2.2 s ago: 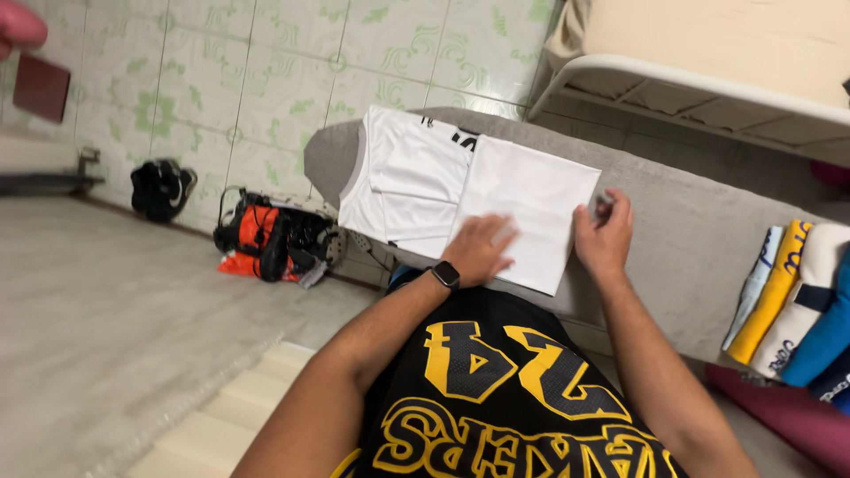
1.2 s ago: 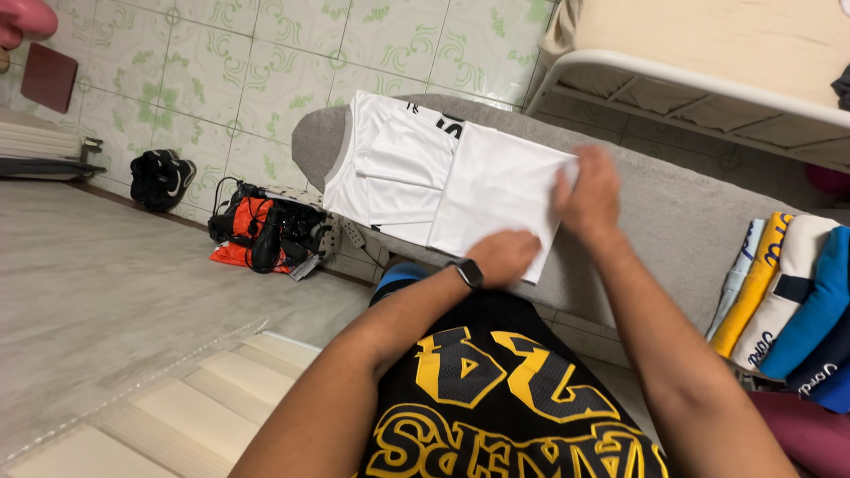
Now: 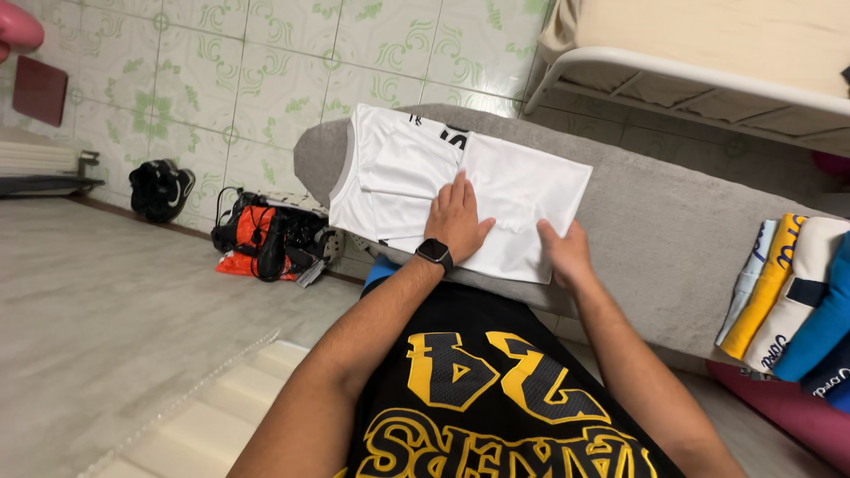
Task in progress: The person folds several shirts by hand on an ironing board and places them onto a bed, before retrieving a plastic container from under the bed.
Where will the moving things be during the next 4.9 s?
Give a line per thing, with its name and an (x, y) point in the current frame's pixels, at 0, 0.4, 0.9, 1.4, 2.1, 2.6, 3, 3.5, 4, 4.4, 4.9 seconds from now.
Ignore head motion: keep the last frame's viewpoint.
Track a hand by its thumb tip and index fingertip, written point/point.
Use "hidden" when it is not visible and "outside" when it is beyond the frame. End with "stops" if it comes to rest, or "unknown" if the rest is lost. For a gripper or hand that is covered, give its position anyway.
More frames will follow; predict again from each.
white printed jersey: (460, 193) (435, 191) (400, 173) (389, 179) (391, 178) (394, 182) (406, 188) (405, 184) (404, 185) (402, 189) (389, 188)
left hand: (491, 223)/(464, 181) (482, 206)/(463, 172) (450, 186)/(462, 178) (380, 120)/(393, 126) (378, 136)/(378, 106) (363, 172)/(363, 176) (411, 262)/(406, 260) (432, 254)/(435, 263) (388, 238)/(372, 242) (358, 230)/(351, 227) (349, 229)/(347, 230)
right hand: (541, 224)/(551, 219) (505, 210)/(522, 185) (379, 176)/(407, 136) (343, 183)/(379, 147) (350, 235)/(350, 219) (426, 186)/(435, 180) (450, 144)/(459, 130) (465, 138)/(476, 135) (452, 127)/(474, 119) (363, 121)/(378, 116) (360, 108)/(374, 111)

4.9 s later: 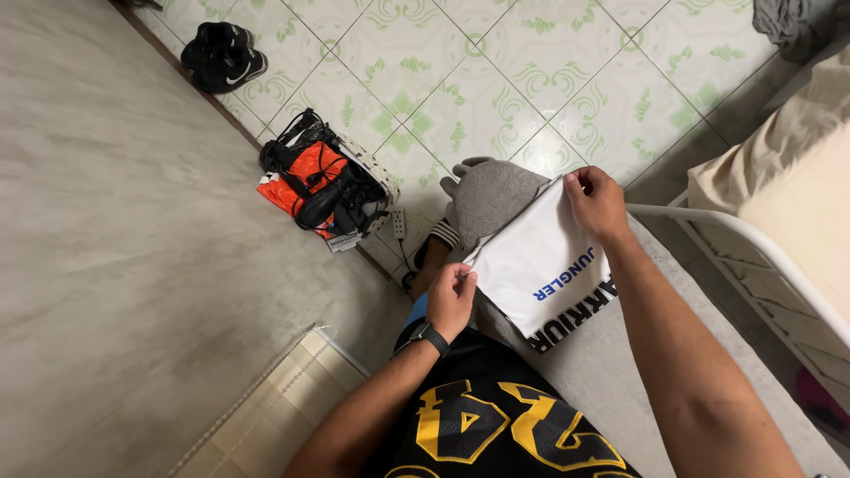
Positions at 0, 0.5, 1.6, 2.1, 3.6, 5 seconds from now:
white printed jersey: (545, 266) (540, 265) (561, 268) (563, 277) (566, 261) (568, 260)
left hand: (476, 275)/(469, 271) (472, 273)/(464, 277) (546, 307)/(528, 248) (548, 296)/(534, 245) (560, 226)/(577, 181) (501, 289)/(538, 251)
right hand: (567, 175)/(572, 181) (565, 175)/(569, 182) (553, 289)/(582, 245) (572, 285)/(606, 246) (543, 297)/(597, 302) (509, 286)/(567, 260)

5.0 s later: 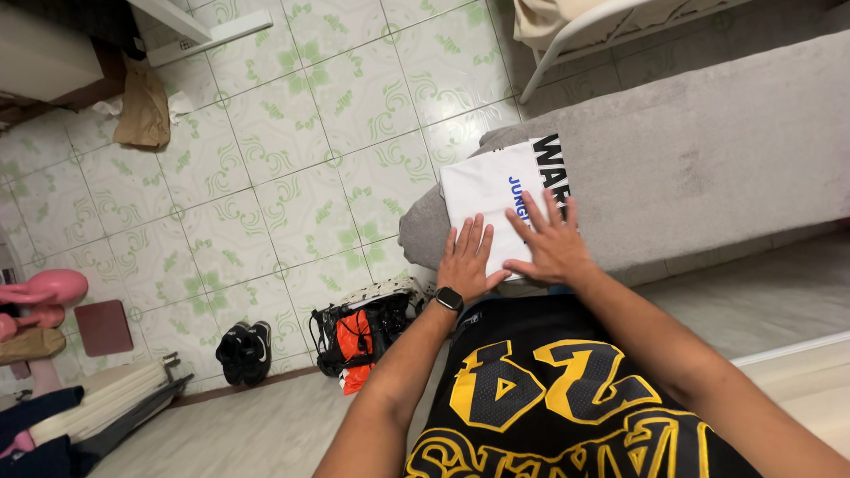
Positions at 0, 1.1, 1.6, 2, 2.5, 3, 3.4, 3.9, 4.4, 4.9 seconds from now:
white printed jersey: (507, 206) (509, 217) (638, 143) (658, 176) (632, 188) (647, 185) (637, 186) (629, 191) (640, 189) (640, 184)
left hand: (505, 271)/(488, 225) (458, 188)/(459, 165) (548, 128)/(558, 117) (542, 163)/(565, 153) (575, 196)/(545, 184) (604, 183)/(580, 151) (609, 174)/(570, 144) (581, 259)/(568, 258) (592, 250)/(570, 239) (634, 223)/(593, 195)
right hand: (503, 265)/(506, 207) (546, 217)/(558, 214) (689, 169)/(697, 152) (716, 249)/(708, 234) (699, 198)/(707, 185) (678, 190)/(687, 147) (644, 175)/(652, 124) (710, 226)/(712, 224) (714, 220)/(724, 207) (657, 210)/(669, 156)

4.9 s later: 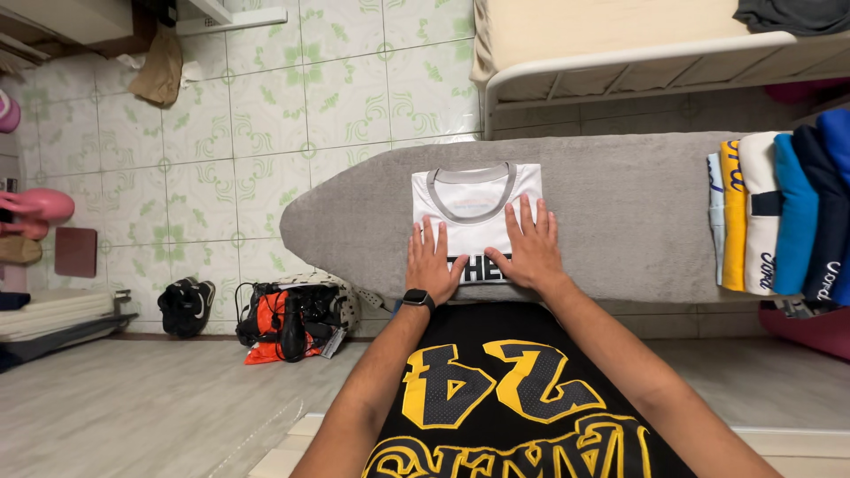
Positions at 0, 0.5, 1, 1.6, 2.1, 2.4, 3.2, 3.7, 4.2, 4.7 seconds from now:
white printed jersey: (478, 223) (475, 227) (475, 234) (460, 214) (470, 233) (474, 245) (490, 251) (514, 244) (492, 267) (450, 267)
left hand: (465, 257)/(439, 223) (466, 269)/(437, 225) (428, 246)/(416, 222) (429, 241)/(408, 206) (431, 247)/(430, 227) (454, 266)/(446, 249) (492, 270)/(476, 258) (489, 263)/(488, 260) (426, 260)/(425, 247) (385, 253)/(379, 234)
right hand: (486, 250)/(509, 205) (496, 211)/(525, 170) (510, 251)/(535, 231) (500, 240)/(515, 237) (513, 259)/(520, 252) (535, 255)/(540, 246) (560, 250)/(562, 238) (549, 248)/(560, 235) (500, 277)/(515, 277) (477, 229)/(487, 231)

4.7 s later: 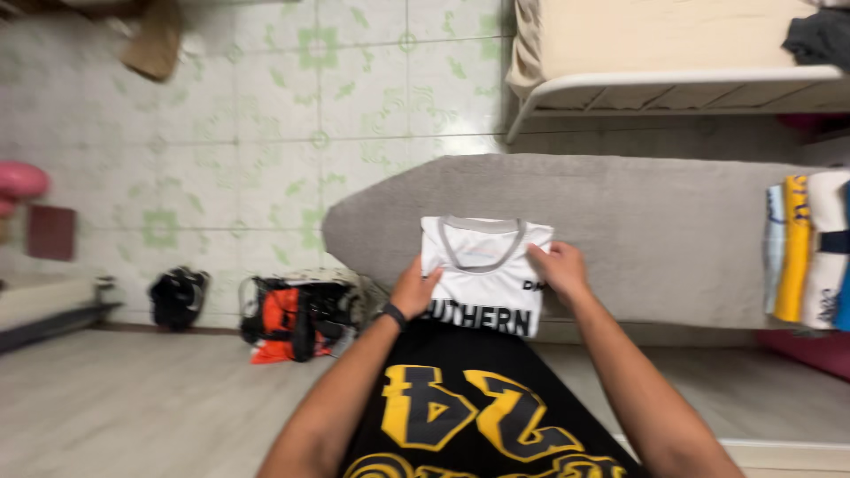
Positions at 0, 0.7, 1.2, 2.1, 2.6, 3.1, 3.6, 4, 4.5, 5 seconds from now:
white printed jersey: (482, 276) (490, 249) (490, 251) (510, 289) stops
left hand: (442, 267)/(433, 246) (429, 234)/(418, 177) (404, 239)/(402, 199) (308, 96)/(321, 84) (323, 33)/(332, 32) outside outside outside outside outside
right hand: (534, 245)/(541, 247) (521, 253)/(544, 253) (487, 291)/(509, 297) (353, 181)/(392, 191) (393, 95)/(427, 100) outside outside outside outside outside

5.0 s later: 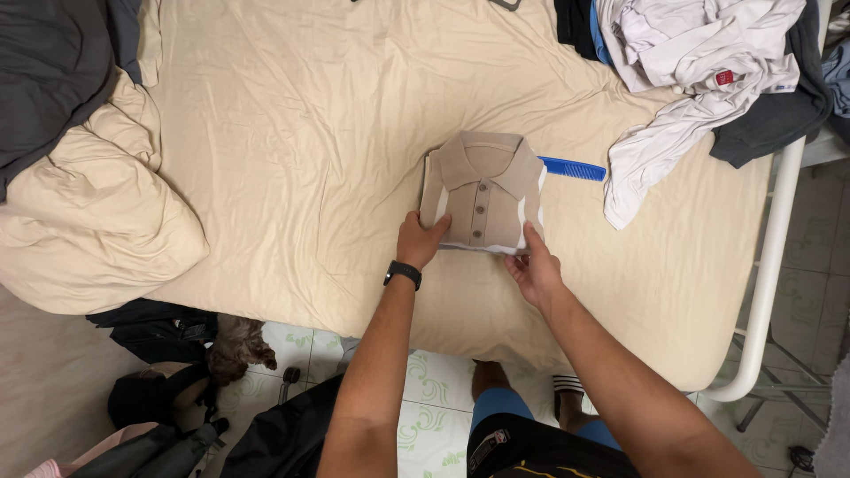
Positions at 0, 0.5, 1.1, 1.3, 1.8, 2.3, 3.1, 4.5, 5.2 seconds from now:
folded beige polo shirt bundle: (483, 193) (481, 189) (515, 187) (571, 203) (807, 312) outside outside outside outside
left hand: (448, 216)/(428, 218) (444, 209)/(439, 225) (455, 206)/(467, 207) (509, 202)/(525, 206) (806, 304)/(773, 291) outside outside outside outside
right hand: (528, 225)/(516, 239) (518, 210)/(511, 218) (574, 202)/(566, 192) (667, 233)/(654, 214) outside outside outside outside outside

